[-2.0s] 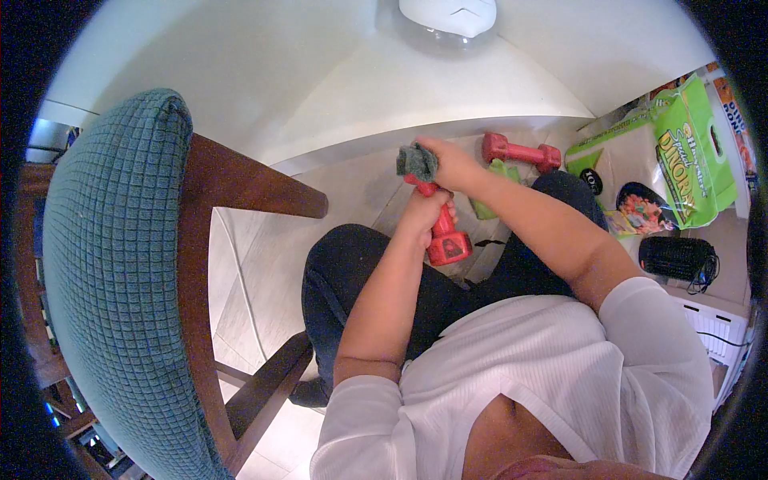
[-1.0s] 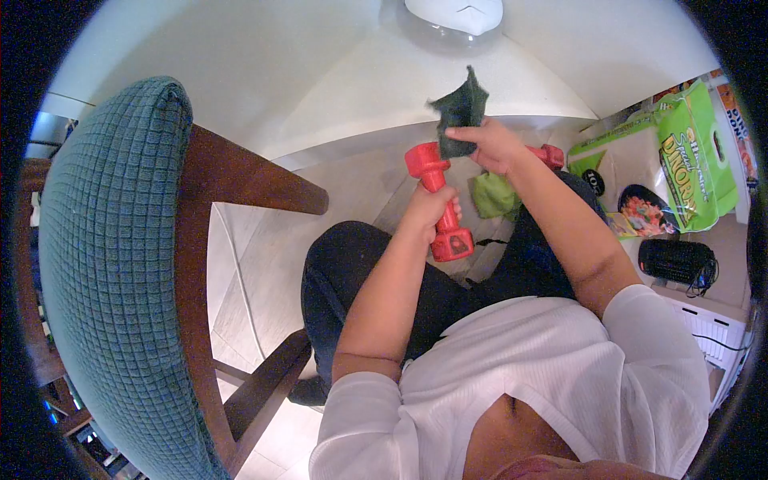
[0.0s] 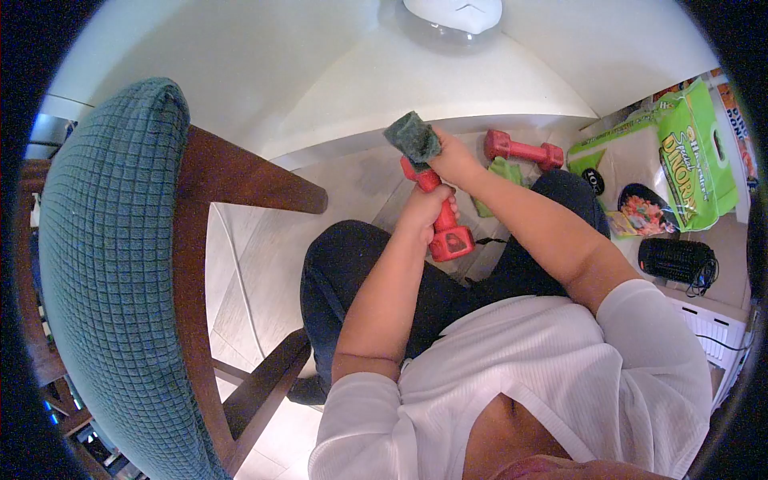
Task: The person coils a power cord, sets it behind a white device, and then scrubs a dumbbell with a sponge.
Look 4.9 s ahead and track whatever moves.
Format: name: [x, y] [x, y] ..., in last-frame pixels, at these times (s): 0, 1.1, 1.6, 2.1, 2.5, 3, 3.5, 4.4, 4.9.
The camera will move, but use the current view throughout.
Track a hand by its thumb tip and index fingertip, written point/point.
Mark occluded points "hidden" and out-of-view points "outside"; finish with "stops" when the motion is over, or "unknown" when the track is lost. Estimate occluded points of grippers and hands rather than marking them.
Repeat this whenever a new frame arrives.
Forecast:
dark green scouring sponge: [414, 139] [418, 135] [445, 109] [439, 132] [425, 138] [433, 111] [425, 136] [429, 119] [419, 158]
right hand: [417, 150]/[415, 135] [417, 152]/[422, 138] [437, 116]/[440, 114] [435, 153]/[432, 140] [426, 149]/[427, 142] [431, 125]/[434, 121] [427, 157]/[424, 143] [435, 130]/[438, 121] [428, 163]/[424, 144]

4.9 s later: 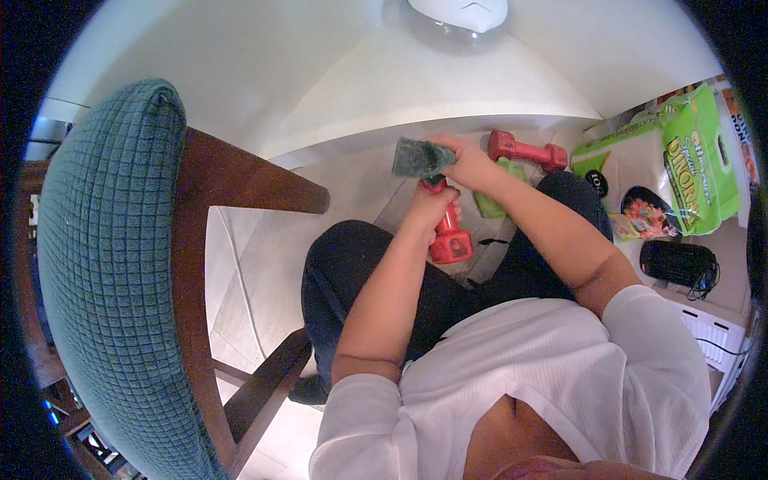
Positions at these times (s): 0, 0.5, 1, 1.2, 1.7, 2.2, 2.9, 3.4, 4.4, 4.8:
red dumbbell: [443, 216] [442, 212] [444, 209] [443, 212] [443, 207] [442, 203] [440, 205] [450, 202] [462, 241] [459, 243]
dark green scouring sponge: [421, 158] [411, 144] [445, 133] [430, 149] [422, 138] [484, 110] [422, 133] [487, 134] [569, 155] [446, 177]
left hand: [457, 193]/[452, 189] [457, 195]/[452, 188] [459, 193]/[454, 190] [457, 190]/[454, 189] [457, 194]/[453, 191] [457, 192]/[452, 191] [454, 191]/[449, 186] [466, 188]/[458, 187] [477, 219]/[466, 218] [474, 219]/[470, 216]
right hand: [431, 164]/[427, 144] [430, 146]/[428, 128] [442, 148]/[435, 138] [429, 157]/[431, 147] [429, 149]/[431, 130] [468, 124]/[456, 121] [425, 142]/[427, 121] [475, 142]/[465, 147] [552, 183]/[542, 154] [446, 201]/[440, 171]

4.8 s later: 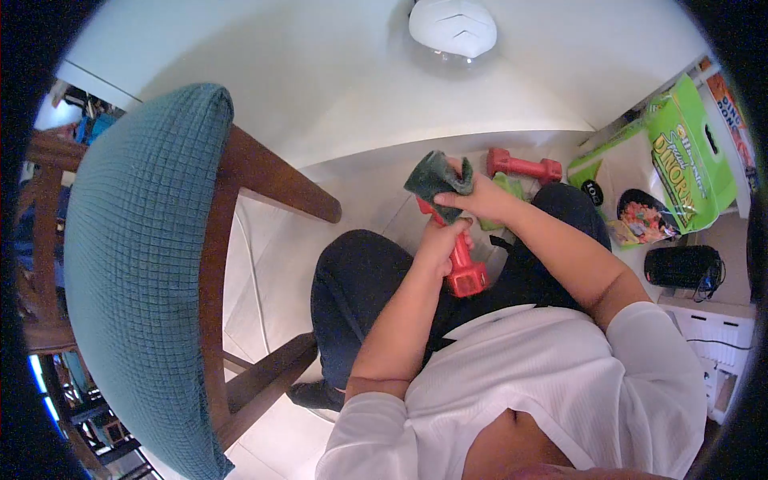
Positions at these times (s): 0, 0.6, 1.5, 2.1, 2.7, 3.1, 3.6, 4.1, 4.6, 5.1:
dark green scouring sponge: [438, 181] [436, 173] [438, 172] [443, 194] [444, 182] [432, 194] [463, 141] [413, 198] [454, 162] [441, 168]
right hand: [438, 201]/[435, 178] [435, 183]/[439, 172] [447, 183]/[449, 169] [445, 203]/[442, 188] [441, 199]/[439, 185] [441, 203]/[435, 187] [450, 158]/[449, 158] [432, 206]/[427, 192] [448, 180]/[443, 175] [446, 179]/[449, 169]

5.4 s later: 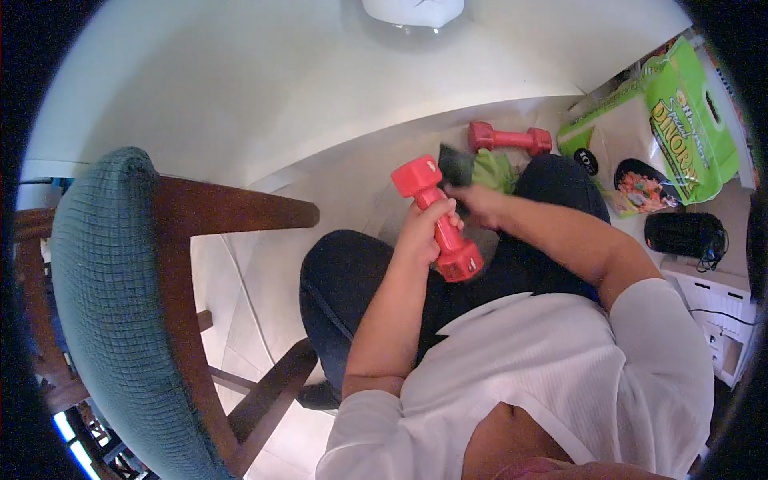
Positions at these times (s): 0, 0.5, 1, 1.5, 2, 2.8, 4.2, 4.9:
red dumbbell: [438, 220] [420, 206] [439, 232] [433, 227] [438, 233] [427, 231] stops
dark green scouring sponge: [456, 169] [454, 171] [400, 190] [416, 170] [427, 172] [390, 179] [399, 179] [419, 165]
left hand: [451, 203]/[443, 198] [430, 187]/[422, 183] [434, 193]/[429, 190] [444, 200]/[434, 193] [447, 199]/[437, 192] [435, 204]/[430, 200] stops
right hand: [445, 192]/[441, 201] [443, 194]/[436, 192] [405, 193]/[388, 170] [420, 171]/[417, 159] [422, 190]/[416, 169] [401, 187]/[399, 168] [404, 189]/[403, 176] [419, 184]/[423, 169]

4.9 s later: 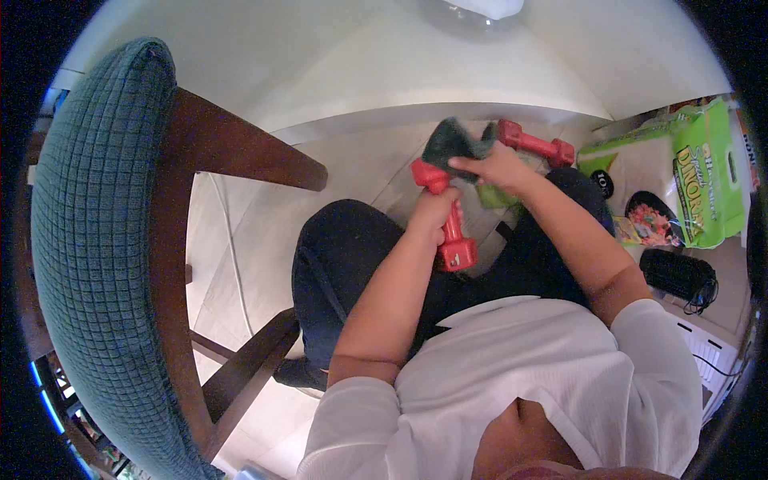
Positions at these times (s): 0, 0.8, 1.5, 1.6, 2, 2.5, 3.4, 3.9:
dark green scouring sponge: [456, 145] [422, 153] [436, 154] [434, 153] [424, 148] [456, 122] [422, 155] [433, 122]
right hand: [454, 165]/[458, 151] [434, 165]/[438, 145] [436, 172]/[437, 156] [431, 170]/[434, 159] [430, 162]/[431, 146] [445, 143]/[437, 126] [429, 166]/[428, 155] [443, 135]/[445, 125]

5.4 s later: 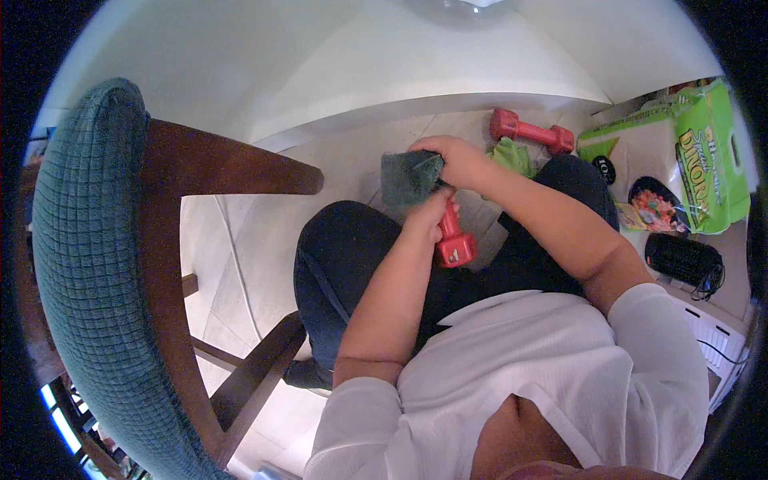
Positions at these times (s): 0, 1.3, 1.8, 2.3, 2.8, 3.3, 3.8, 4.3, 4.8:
red dumbbell: [449, 223] [445, 195] [446, 192] [445, 193] [445, 193] [446, 187] [438, 184] stops
dark green scouring sponge: [410, 176] [471, 183] [474, 183] [471, 180] [471, 177] [477, 176] [471, 173] [446, 186] [518, 94]
left hand: [452, 187]/[450, 191] [452, 173]/[444, 164] [455, 169]/[446, 161] [451, 168]/[442, 162] [453, 167]/[447, 162] [466, 170]/[457, 151] [450, 165]/[447, 153] [438, 152]/[450, 150] [444, 167]/[440, 164]

